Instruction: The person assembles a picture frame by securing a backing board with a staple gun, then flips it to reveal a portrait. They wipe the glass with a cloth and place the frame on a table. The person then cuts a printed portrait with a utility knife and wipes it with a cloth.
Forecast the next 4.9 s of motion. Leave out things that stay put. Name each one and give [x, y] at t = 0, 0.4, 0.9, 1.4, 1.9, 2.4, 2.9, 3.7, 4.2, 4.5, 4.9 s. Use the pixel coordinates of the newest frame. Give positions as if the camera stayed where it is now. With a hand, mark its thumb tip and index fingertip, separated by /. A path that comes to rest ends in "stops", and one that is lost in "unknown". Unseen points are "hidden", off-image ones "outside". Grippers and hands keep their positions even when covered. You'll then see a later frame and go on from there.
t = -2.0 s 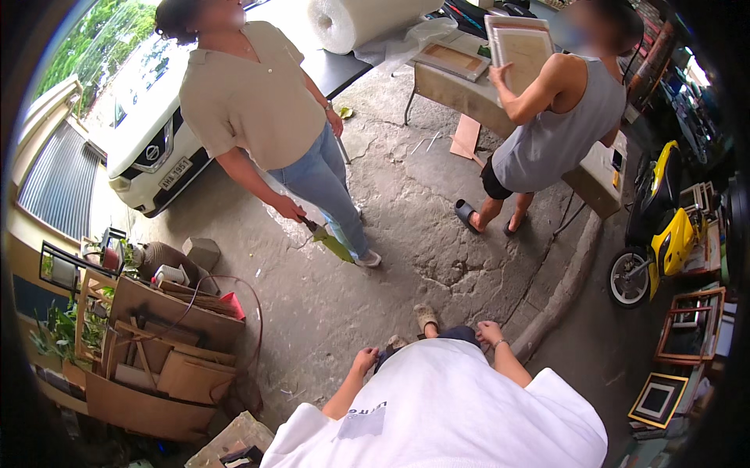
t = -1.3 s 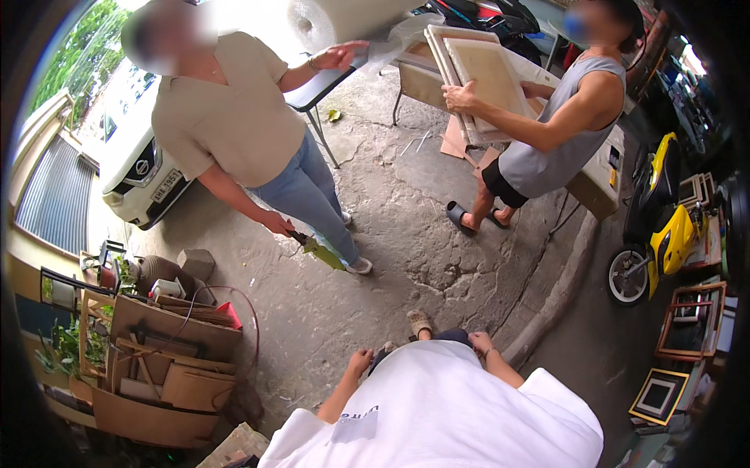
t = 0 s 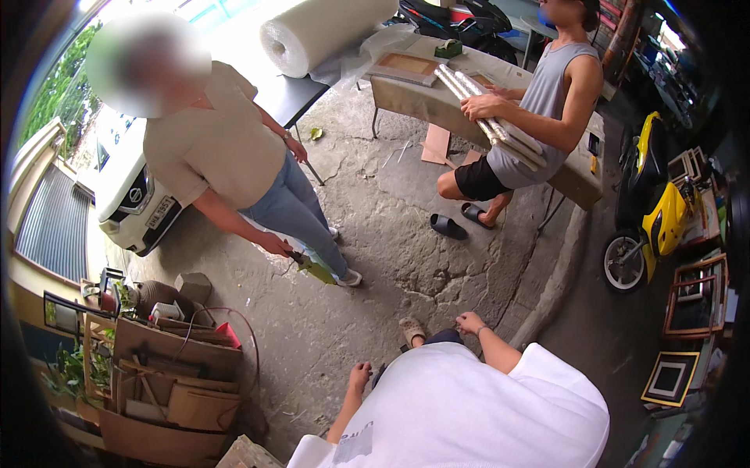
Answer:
left hand: [369, 360]/[370, 364] [385, 385]/[386, 386] [403, 411]/[405, 414] [410, 381]/[407, 384] [425, 384]/[421, 387] [426, 404]/[427, 409] [422, 415]/[421, 419] outside outside stops
right hand: [455, 318]/[456, 320] [460, 346]/[464, 345] [471, 343]/[473, 340] [489, 329]/[492, 331] [506, 329]/[506, 331] [487, 331]/[488, 330] [478, 328]/[479, 329] [342, 457]/[339, 451] outside outside outside

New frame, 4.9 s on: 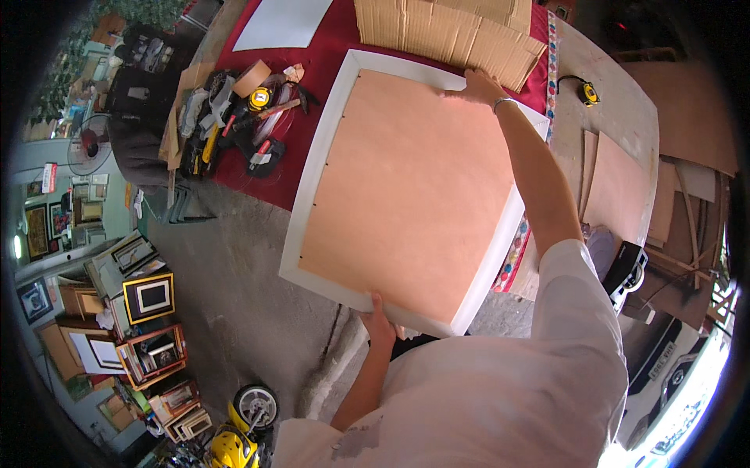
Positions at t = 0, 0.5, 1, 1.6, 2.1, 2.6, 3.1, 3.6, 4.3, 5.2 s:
large white picture frame with brown backing board: [407, 193] [396, 233] [441, 250] [426, 213] [427, 201] [418, 192] [393, 158] [345, 140] [336, 139] [356, 164]
dark red staple gun: [567, 247] [567, 247] [567, 247] [567, 247] [567, 247] [564, 245] [587, 226] [390, 68] [380, 66] [395, 99]
left hand: [379, 294]/[363, 289] [319, 294]/[307, 275] [411, 96]/[418, 57] [472, 112]/[467, 90] [444, 116]/[454, 86] [364, 98]/[345, 78] [382, 96]/[356, 76] [379, 92]/[355, 72] [378, 91]/[354, 72] [383, 99]/[374, 79]
right hand: [443, 96]/[469, 80] [544, 142]/[569, 133] [444, 347]/[448, 340] [369, 304]/[375, 303] [369, 293]/[368, 292] [542, 260]/[568, 246] [585, 236]/[593, 231] [401, 76]/[412, 76] [385, 66]/[399, 63] [403, 111]/[414, 111]

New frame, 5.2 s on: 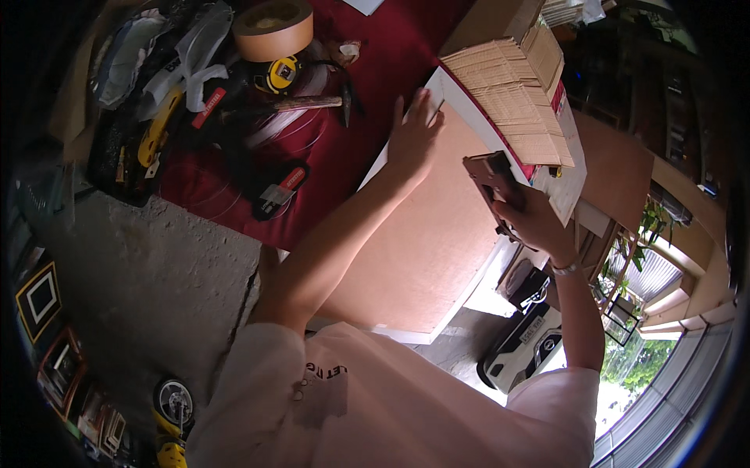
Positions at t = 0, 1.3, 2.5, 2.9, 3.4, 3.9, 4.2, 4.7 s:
large white picture frame with brown backing board: [428, 234] [426, 232] [411, 251] [412, 245] [417, 245] [404, 253] [402, 250] [408, 247]
dark red staple gun: [495, 190] [477, 207] [409, 221] [435, 247] [414, 279] [380, 267] [377, 258] [420, 314]
left hand: [435, 136]/[438, 110] [409, 181]/[413, 155] [379, 222]/[360, 180] [381, 220]/[382, 201] [381, 236]/[373, 206] [359, 254]/[340, 213] [359, 253]/[343, 211] [357, 257]/[363, 240]
right hand: [496, 206]/[500, 206] [478, 226]/[489, 223] [418, 231]/[429, 230] [442, 268]/[451, 261] [422, 292]/[431, 289] [397, 279]/[407, 276] [392, 270]/[406, 269] [420, 324]/[433, 324]

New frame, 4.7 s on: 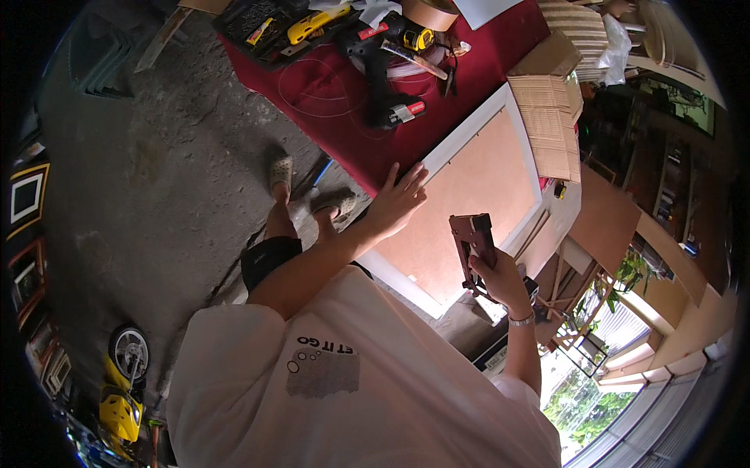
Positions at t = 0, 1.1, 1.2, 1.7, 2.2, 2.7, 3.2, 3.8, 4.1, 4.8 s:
dark red staple gun: [473, 246] [396, 245] [399, 254] [477, 295] [461, 301] [457, 295] [453, 297] [465, 291] [449, 283] [443, 283]
left hand: [410, 204]/[420, 190] [376, 242]/[359, 220] [374, 242]/[361, 218] [365, 221]/[348, 195] [428, 297]/[414, 286] [441, 284]/[421, 275] [439, 284]/[421, 274] [440, 282]/[427, 270] [440, 283]/[429, 272] [430, 270]/[410, 257]
right hand: [470, 258]/[477, 262] [402, 263]/[413, 266] [408, 274]/[417, 268] [475, 309]/[477, 306] [474, 307]/[470, 296] [477, 298]/[466, 291] [469, 301]/[466, 291] [481, 298]/[476, 292] [465, 288]/[459, 281] [459, 288]/[454, 280]

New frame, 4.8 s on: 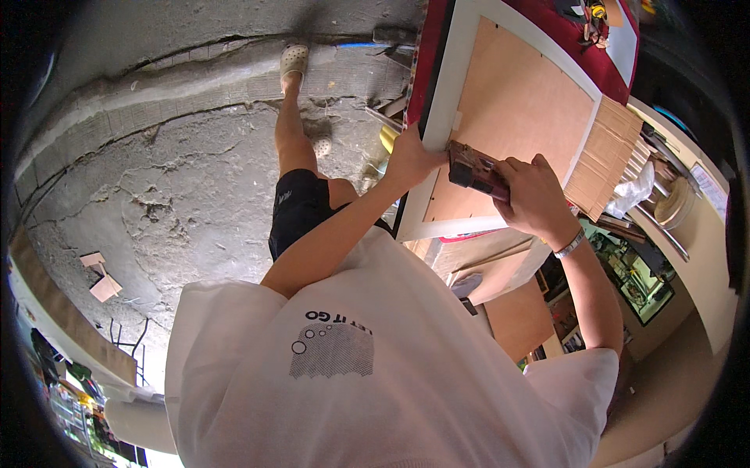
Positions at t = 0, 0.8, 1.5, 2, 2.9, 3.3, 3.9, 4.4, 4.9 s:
large white picture frame with brown backing board: [510, 126] [512, 125] [530, 133] stops
dark red staple gun: [478, 172] [513, 161] [452, 187] outside hidden hidden hidden hidden hidden
left hand: [453, 157]/[436, 128] [449, 151]/[427, 124] [487, 154]/[476, 121] [604, 249]/[628, 173] unknown
right hand: [498, 192]/[500, 174] [526, 189]/[529, 170] [480, 237]/[437, 229] [457, 57]/[428, 62] outside outside unknown

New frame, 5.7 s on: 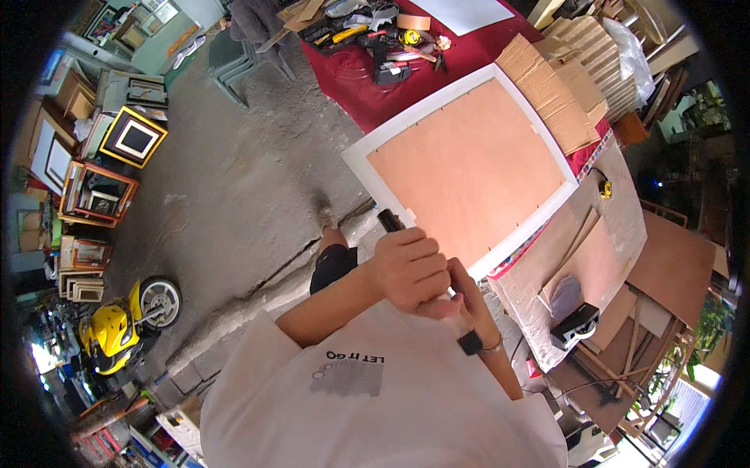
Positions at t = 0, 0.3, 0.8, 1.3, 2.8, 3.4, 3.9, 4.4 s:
dark red staple gun: [416, 263] [437, 277] [416, 295] [446, 252] [448, 237] [433, 200] [426, 203] [424, 205]
left hand: [458, 309]/[427, 282] [492, 360]/[488, 335] [435, 297]/[423, 277] [402, 238]/[391, 233] [444, 240]/[425, 230] [441, 237]/[432, 231] [425, 206]/[409, 203] [424, 207]/[408, 205]
right hand: [445, 295]/[434, 271] [454, 312]/[446, 297] [417, 315]/[426, 310] [463, 269]/[450, 255] [468, 236]/[464, 228] [447, 203]/[442, 194] [441, 197]/[437, 191] [440, 198]/[438, 190]

